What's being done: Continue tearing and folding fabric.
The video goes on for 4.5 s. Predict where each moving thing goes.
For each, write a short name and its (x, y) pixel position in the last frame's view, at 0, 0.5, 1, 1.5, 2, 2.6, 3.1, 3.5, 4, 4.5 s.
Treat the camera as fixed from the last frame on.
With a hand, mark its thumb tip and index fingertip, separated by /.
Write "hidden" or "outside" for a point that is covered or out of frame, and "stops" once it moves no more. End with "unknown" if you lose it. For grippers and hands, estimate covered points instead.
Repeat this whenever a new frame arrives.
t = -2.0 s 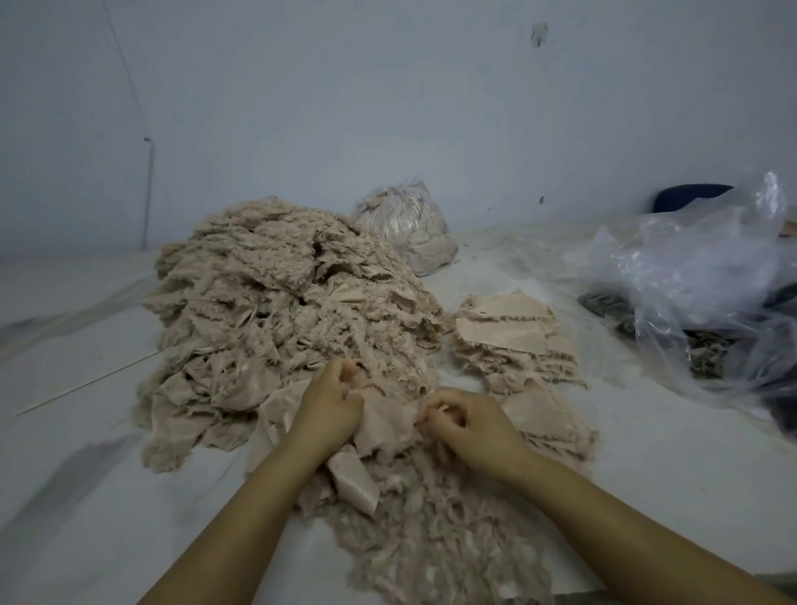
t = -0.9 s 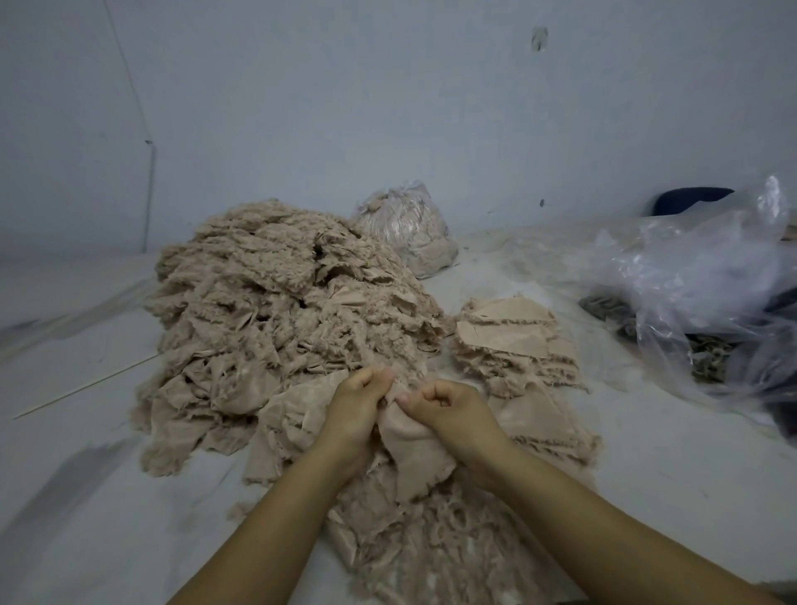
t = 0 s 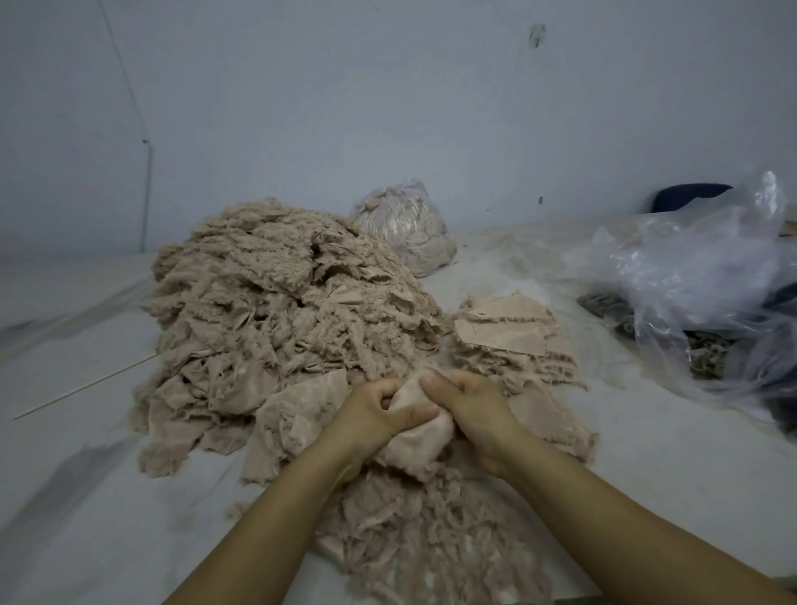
beige fabric piece: (417, 432) (423, 396) (506, 405) (503, 417) (516, 427) (522, 416) stops
beige fabric piece: hidden hidden hidden hidden hidden (353, 498) (390, 434) (394, 412) (391, 454) (346, 445)
left hand: (436, 408)/(421, 408) (398, 348)/(436, 388) (382, 366)/(375, 393) (446, 430)/(448, 435) (441, 448)/(437, 459) (344, 464)/(357, 445) (407, 458)/(388, 398) (372, 389)/(375, 417) (394, 371)/(405, 414) (358, 375)/(360, 397)
right hand: (418, 375)/(422, 392) (444, 344)/(438, 363) (526, 360)/(532, 372) (506, 389)/(498, 396) (509, 411)/(504, 408) (370, 497)/(356, 471) (414, 413)/(424, 419) (424, 404)/(441, 407) (391, 398)/(390, 403) (407, 394)/(417, 435)

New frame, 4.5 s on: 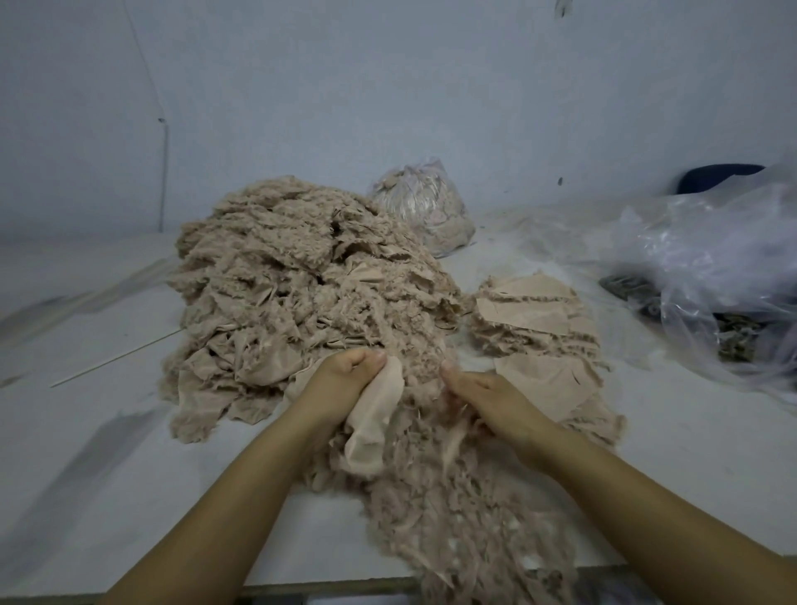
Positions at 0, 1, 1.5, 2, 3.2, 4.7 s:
beige fabric piece: (374, 415) (425, 407) (478, 421) (465, 396) (558, 384) (558, 384)
beige fabric piece: hidden hidden hidden hidden (376, 381) (421, 432)
left hand: (382, 350)/(384, 371) (413, 345)/(399, 375) (451, 365)/(446, 371) (439, 351)/(439, 375) (369, 362)/(390, 361) (424, 395)/(434, 408)
right hand: (432, 368)/(441, 409) (438, 353)/(433, 371) (447, 354)/(435, 378) (463, 339)/(466, 362) (398, 378)/(405, 393) (394, 401)/(405, 384)

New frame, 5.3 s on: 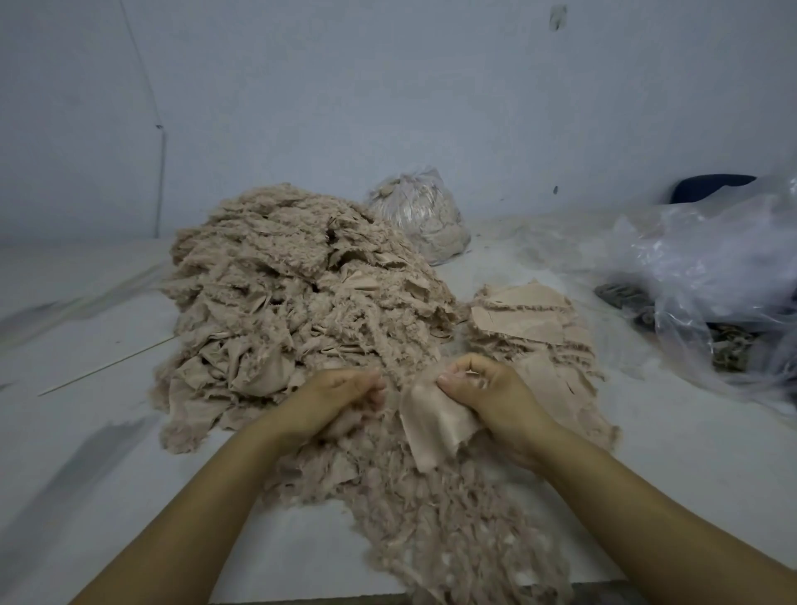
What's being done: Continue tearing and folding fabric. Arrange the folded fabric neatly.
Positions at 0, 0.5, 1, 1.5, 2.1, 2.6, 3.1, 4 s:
beige fabric piece: (435, 418) (435, 404) (453, 372) (526, 382) (543, 387) (543, 387) (543, 387) hidden
beige fabric piece: hidden hidden (326, 425) (331, 444) (418, 426) (423, 406) (370, 380) (512, 390)
left hand: (379, 374)/(388, 397) (424, 385)/(417, 403) (432, 372)/(436, 393) (351, 402)/(330, 394) (435, 366)/(434, 373) (417, 353)/(414, 386) (366, 334)/(377, 350) (339, 401)/(329, 402)
right hand: (433, 379)/(445, 385) (426, 369)/(423, 376) (469, 355)/(464, 351) (526, 358)/(534, 364) (438, 351)/(427, 380) (446, 363)/(437, 373) (446, 378)/(445, 420) (497, 368)/(496, 366)

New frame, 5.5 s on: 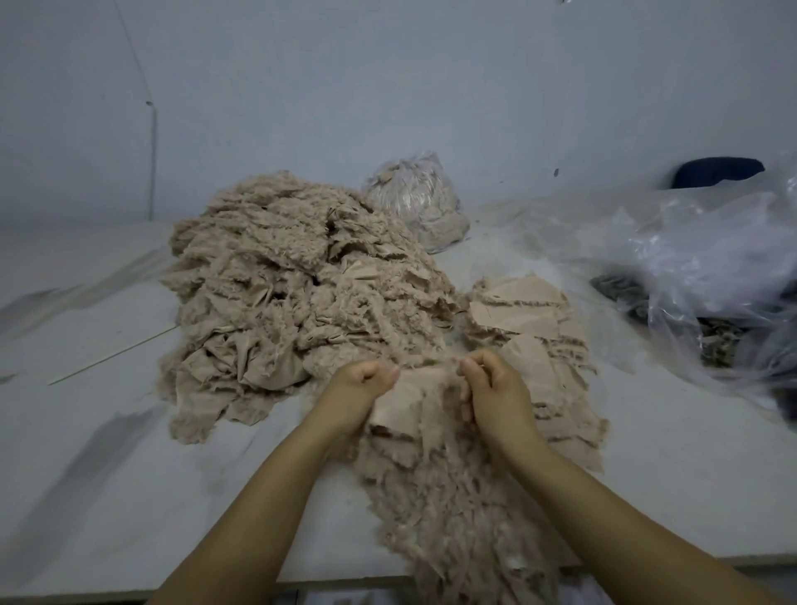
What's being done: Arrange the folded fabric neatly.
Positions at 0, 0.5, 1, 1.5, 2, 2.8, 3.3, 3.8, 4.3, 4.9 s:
beige fabric piece: (413, 402) (408, 398) (394, 351) (434, 362) (502, 348) (527, 351) stops
clump of frayed beige fabric: hidden hidden hidden hidden hidden (345, 418) (375, 333) (398, 319) (422, 323) (386, 343)
left hand: (396, 364)/(387, 386) (413, 363)/(414, 380) (398, 327)/(399, 351) (368, 328)/(364, 360) (397, 352)/(410, 365) (335, 406)/(325, 395) (357, 322)/(363, 317) (391, 325)/(378, 339) (413, 376)/(418, 351) (401, 345)/(373, 349)
right hand: (466, 355)/(462, 377) (416, 367)/(425, 384) (424, 384)/(434, 418) (472, 331)/(466, 353) (533, 313)/(524, 328) (406, 434)/(405, 422) (405, 371)/(398, 363) (415, 374)/(422, 327) (440, 340)/(434, 327) (427, 349)/(436, 363)

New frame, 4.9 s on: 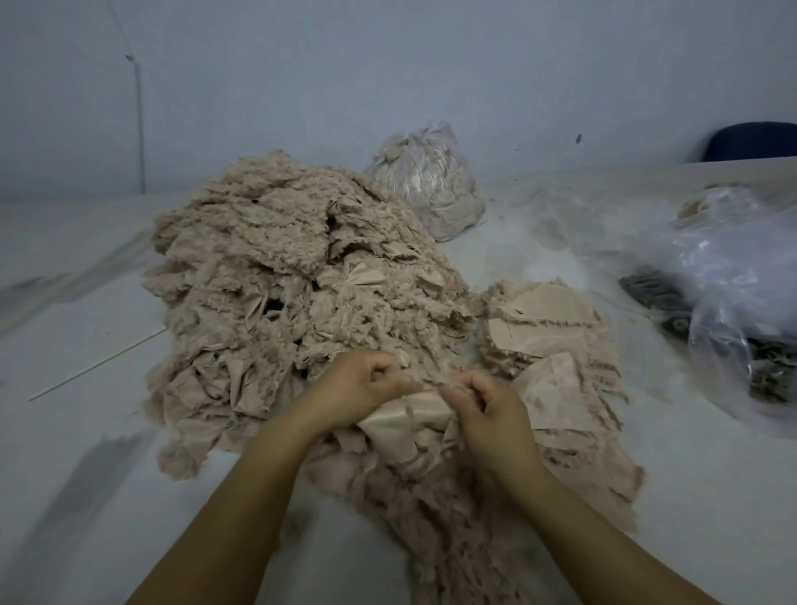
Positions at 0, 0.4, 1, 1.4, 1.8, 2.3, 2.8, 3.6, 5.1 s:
beige fabric piece: (417, 418) (451, 405) (450, 414) (462, 415) (463, 401) (464, 407) (545, 411) (581, 402) (581, 402)
beige fabric piece: hidden hidden hidden hidden hidden hidden hidden (385, 421) (439, 439)
clump of frayed beige fabric: (398, 443) (399, 433) (404, 439) (397, 438) (397, 438) (397, 438) (397, 438) (394, 484) (413, 465)
left hand: (411, 377)/(379, 387) (414, 381)/(392, 405) (435, 396)/(435, 409) (400, 342)/(407, 362) (432, 377)/(417, 405) (430, 347)/(442, 369) (429, 364)/(436, 376) (370, 378)/(374, 395) (453, 370)/(439, 337)
right hand: (442, 384)/(452, 405) (458, 371)/(458, 379) (443, 373)/(453, 358) (452, 362)/(468, 392) (488, 342)/(481, 371) (457, 358)/(445, 375) (533, 364)/(550, 354) (426, 428)/(426, 426) (428, 387)/(425, 402)

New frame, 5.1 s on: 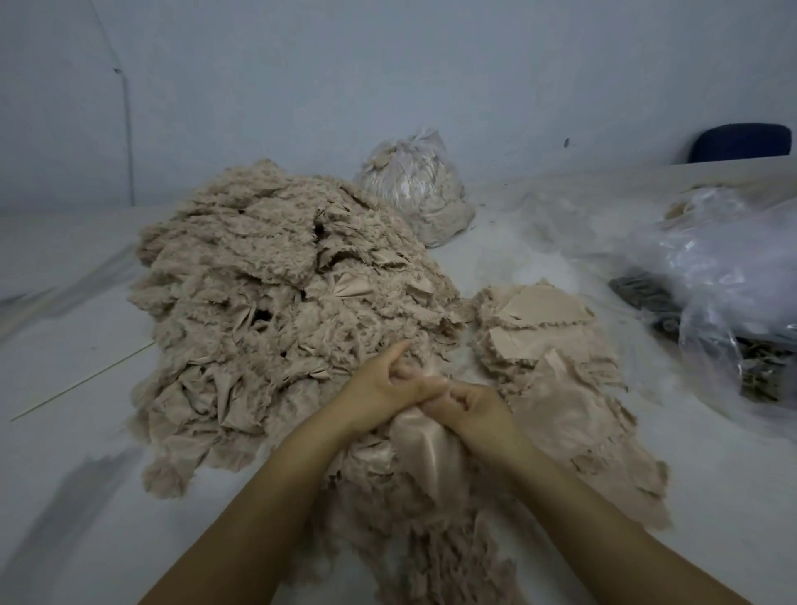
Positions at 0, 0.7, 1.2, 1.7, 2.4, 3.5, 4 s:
beige fabric piece: (430, 449) (436, 426) (433, 432) (436, 397) (536, 386) (552, 388) (552, 388)
clump of frayed beige fabric: (374, 472) (374, 472) (374, 472) (374, 472) (404, 476) (416, 470) (403, 440)
left hand: (443, 378)/(429, 344) (407, 354)/(411, 372) (385, 343)/(395, 367) (418, 351)/(428, 369) (422, 415)/(415, 403) (437, 419)/(436, 423) (413, 370)/(414, 398)
right hand: (418, 396)/(416, 411) (446, 381)/(442, 390) (434, 385)/(438, 406) (437, 371)/(434, 371) (540, 363)/(566, 347) (437, 397)/(456, 420) (428, 407)/(431, 385)

